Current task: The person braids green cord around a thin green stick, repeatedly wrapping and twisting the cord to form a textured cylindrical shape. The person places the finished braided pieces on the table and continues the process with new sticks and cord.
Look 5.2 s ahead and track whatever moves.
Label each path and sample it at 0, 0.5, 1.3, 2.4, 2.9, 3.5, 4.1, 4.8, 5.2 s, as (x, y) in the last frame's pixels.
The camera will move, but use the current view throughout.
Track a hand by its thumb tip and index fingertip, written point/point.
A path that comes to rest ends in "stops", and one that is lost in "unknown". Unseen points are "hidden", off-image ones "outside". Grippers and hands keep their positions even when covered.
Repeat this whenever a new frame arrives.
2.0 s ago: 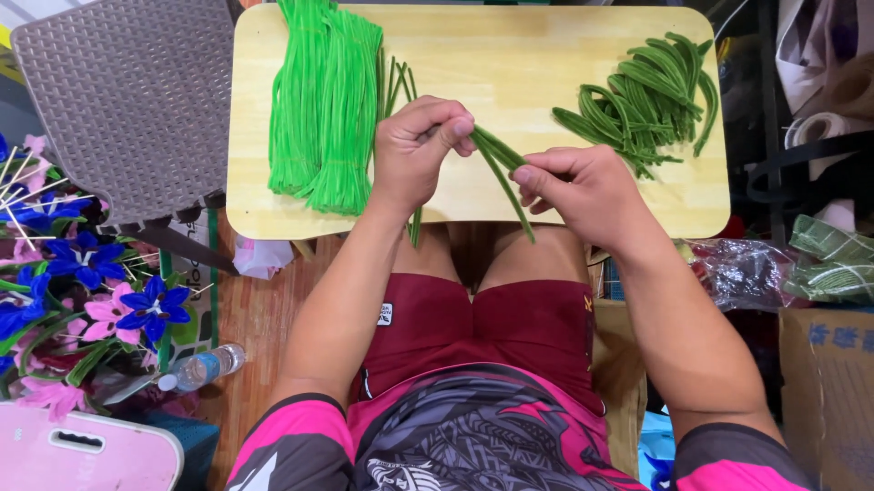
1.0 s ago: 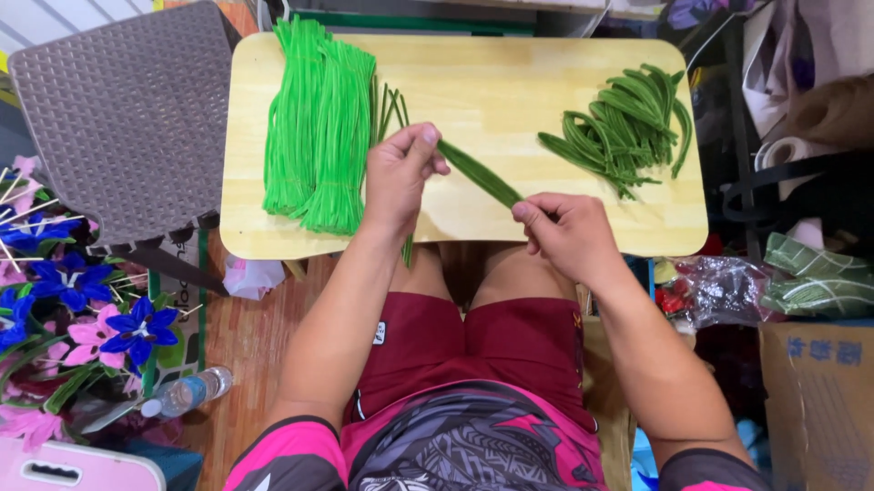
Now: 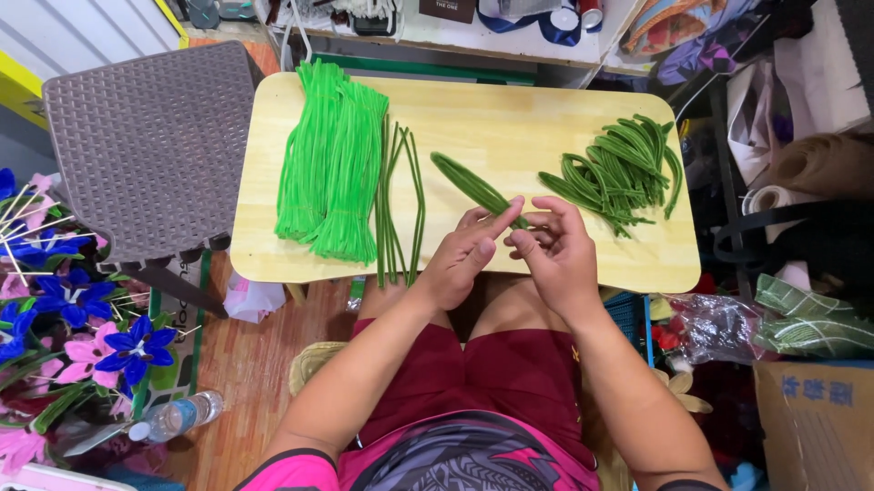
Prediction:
dark green pipe-cleaner leaf: (474, 187) (475, 170) (488, 187) hidden (484, 248) (458, 232) hidden hidden hidden
left hand: (492, 242)/(520, 205) (484, 220)/(525, 184) (483, 199)/(485, 163) (514, 248)/(504, 255) (526, 266)/(512, 265) (491, 234)/(488, 240) (487, 229)/(476, 235) (490, 239)/(486, 251) (491, 244)/(481, 251)
right hand: (517, 232)/(536, 203) (524, 214)/(533, 200) (525, 216)/(532, 216) (509, 254)/(511, 253) (543, 253)/(537, 253) (507, 240)/(507, 240) (494, 234)/(498, 236) (496, 245)/(495, 239) (496, 251)/(490, 252)

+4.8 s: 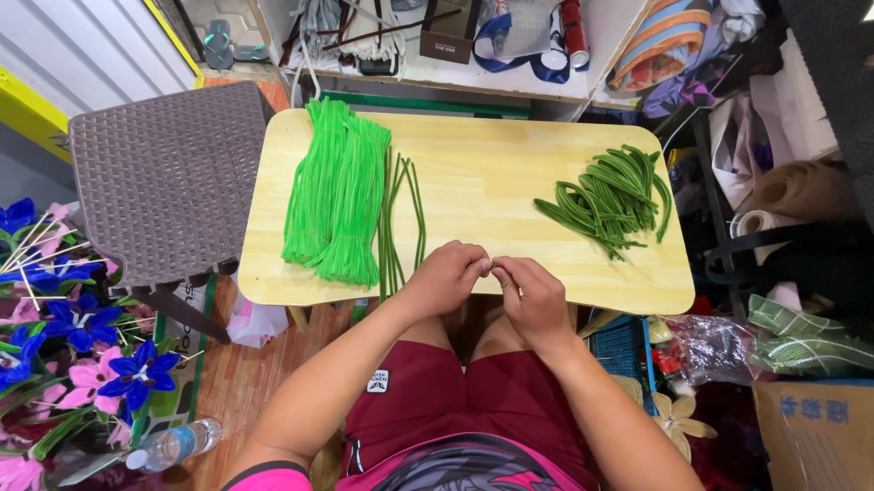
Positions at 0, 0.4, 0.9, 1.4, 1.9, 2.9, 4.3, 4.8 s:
dark green pipe-cleaner leaf: hidden hidden hidden (492, 246) (474, 203) (499, 242) hidden hidden
pair of dark green pipe cleaners: hidden hidden hidden hidden hidden hidden (428, 218) (469, 215)
left hand: (489, 262)/(485, 273) (490, 267)/(481, 274) (502, 267)/(496, 278) (449, 209)/(467, 215) (508, 233)/(512, 246) (400, 185)/(402, 181) (424, 246)/(422, 234) (462, 195)/(460, 188)
right hand: (495, 267)/(493, 261) (495, 274)/(489, 275) (505, 267)/(504, 273) (539, 254)/(531, 268) (516, 238)/(506, 258) (531, 260)/(523, 277) (426, 213)/(439, 221) (467, 194)/(467, 198)

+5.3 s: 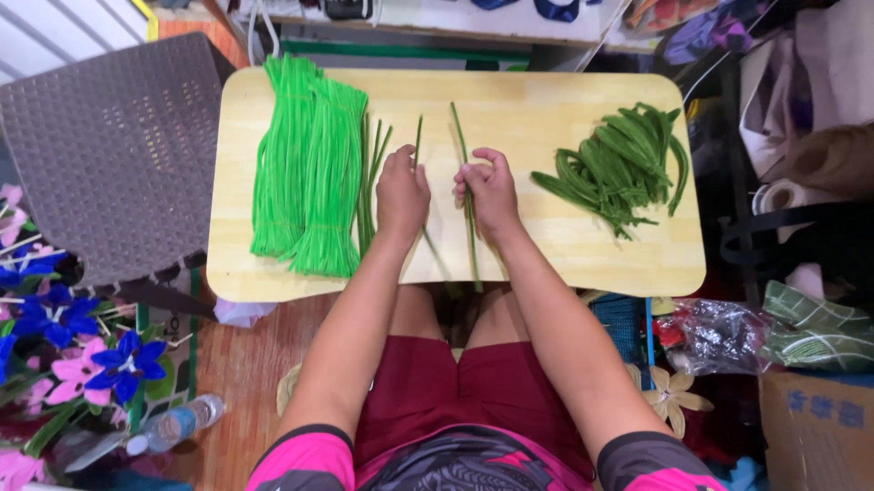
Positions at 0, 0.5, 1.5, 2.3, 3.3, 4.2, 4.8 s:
pair of dark green pipe cleaners: (467, 195) (456, 198) (432, 167) (442, 179) (428, 175) (441, 196) (443, 200)
left hand: (419, 166)/(413, 148) (431, 151)/(439, 143) (420, 144)/(451, 156) (438, 160)/(444, 142) (425, 158)/(433, 170) (378, 158)/(384, 180) (383, 157)/(385, 180)
right hand: (464, 166)/(473, 155) (456, 184)/(445, 177) (432, 180)/(439, 203) (438, 178)/(443, 202) (429, 193)/(436, 208) (435, 199)/(438, 187) (452, 205)/(449, 196)

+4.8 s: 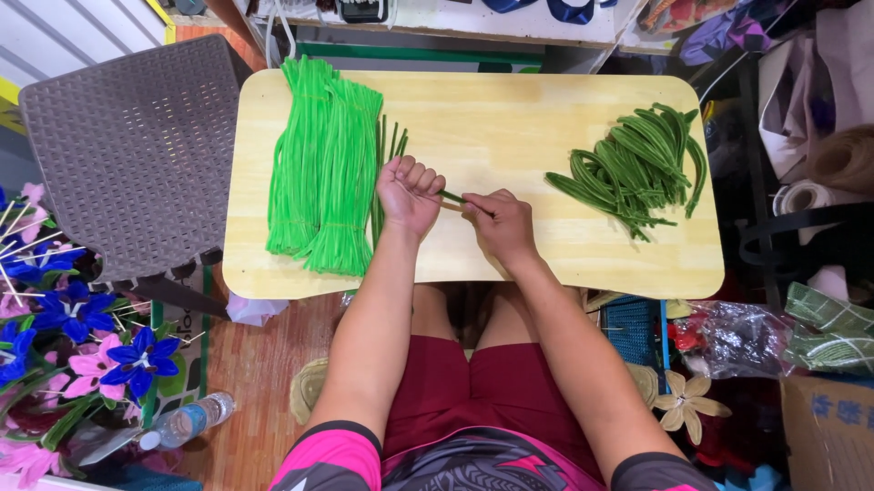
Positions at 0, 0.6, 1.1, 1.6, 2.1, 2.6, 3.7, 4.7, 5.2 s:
pair of dark green pipe cleaners: (457, 199) (506, 177) (504, 188) (487, 183) (469, 179) (478, 166) (502, 196) hidden hidden
single dark green pipe cleaner: hidden hidden hidden (422, 160) (545, 146) (544, 233) (535, 278) (489, 241) (553, 341)
left hand: (398, 156)/(400, 179) (494, 187)/(491, 155) (488, 198)/(492, 190) (496, 204)/(494, 199) (473, 181)/(476, 177) (477, 169)/(473, 167) (513, 197)/(509, 195) (444, 196)/(456, 214) (535, 298)/(521, 311)
right hand: (466, 204)/(463, 196) (529, 185)/(529, 179) (417, 205)/(413, 210) (432, 167)/(422, 164) (553, 166)/(545, 149) (550, 250)/(551, 264) (537, 285)/(541, 301) (581, 279)/(583, 270) (588, 278)/(574, 274)

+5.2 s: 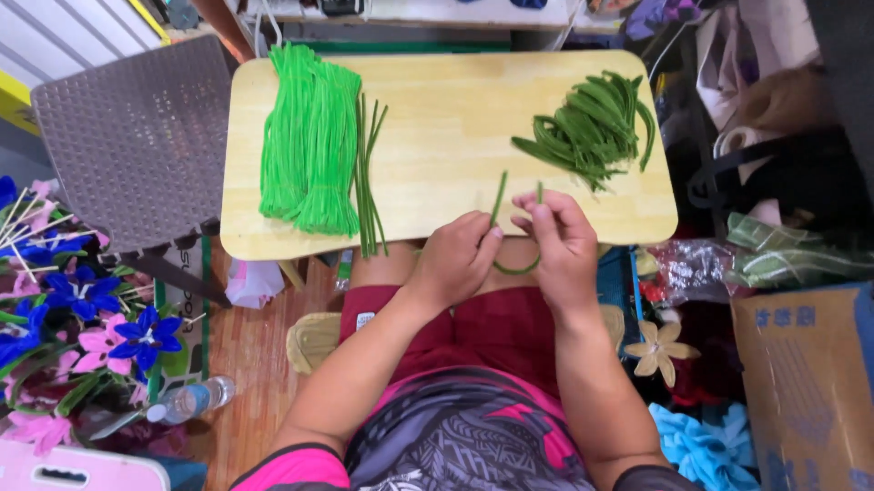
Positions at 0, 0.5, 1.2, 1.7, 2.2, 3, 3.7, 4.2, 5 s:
pair of dark green pipe cleaners: hidden hidden hidden hidden hidden (405, 264) (404, 235) (413, 242) (407, 248)
single dark green pipe cleaner: (515, 270) (519, 236) (537, 239) (569, 235) (559, 229) (494, 252) (517, 265) (544, 274) (494, 267)
left hand: (497, 234)/(487, 250) (517, 253)/(516, 265) (516, 258)/(519, 264) (520, 258)/(523, 263) (522, 260)/(526, 258) (483, 259)/(477, 264) (488, 260)/(491, 251) (485, 272)/(482, 270) (478, 258)/(474, 265)
right hand: (539, 210)/(528, 209) (524, 230)/(515, 213) (555, 212)/(538, 206) (628, 199)/(611, 190) (627, 188)/(614, 183) (498, 261)/(505, 250) (500, 249)/(495, 261) (494, 270)/(494, 282) (511, 264)/(511, 255)

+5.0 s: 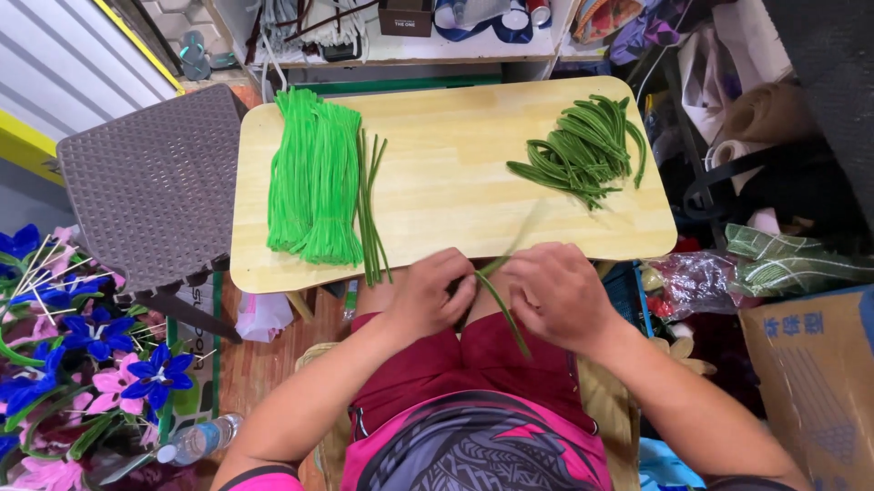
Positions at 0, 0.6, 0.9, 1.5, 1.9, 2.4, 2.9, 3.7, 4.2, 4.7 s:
pair of dark green pipe cleaners: (406, 269) (402, 273) (448, 345) (398, 277) (453, 343) (403, 279) (469, 319) (468, 277) (468, 277) (464, 298)
single dark green pipe cleaner: (492, 284) (517, 274) (517, 345) (494, 279) (493, 328) (501, 271) (477, 319) (514, 283) (510, 275) (501, 293)
left hand: (477, 276)/(472, 283) (485, 295)/(475, 293) (491, 305)/(487, 314) (487, 294)/(473, 292) (491, 303)/(486, 309) (488, 286)/(478, 284) (488, 274)/(496, 289) (488, 243)/(490, 241) (483, 243)/(484, 233) (476, 246)/(480, 244)
right hand: (508, 281)/(507, 272) (485, 287)/(482, 285) (508, 303)/(493, 301) (492, 284)/(487, 286) (507, 306)/(490, 300) (492, 279)/(494, 284) (498, 286)/(498, 286) (501, 250)/(499, 247) (496, 247)/(495, 248) (484, 262)/(486, 260)

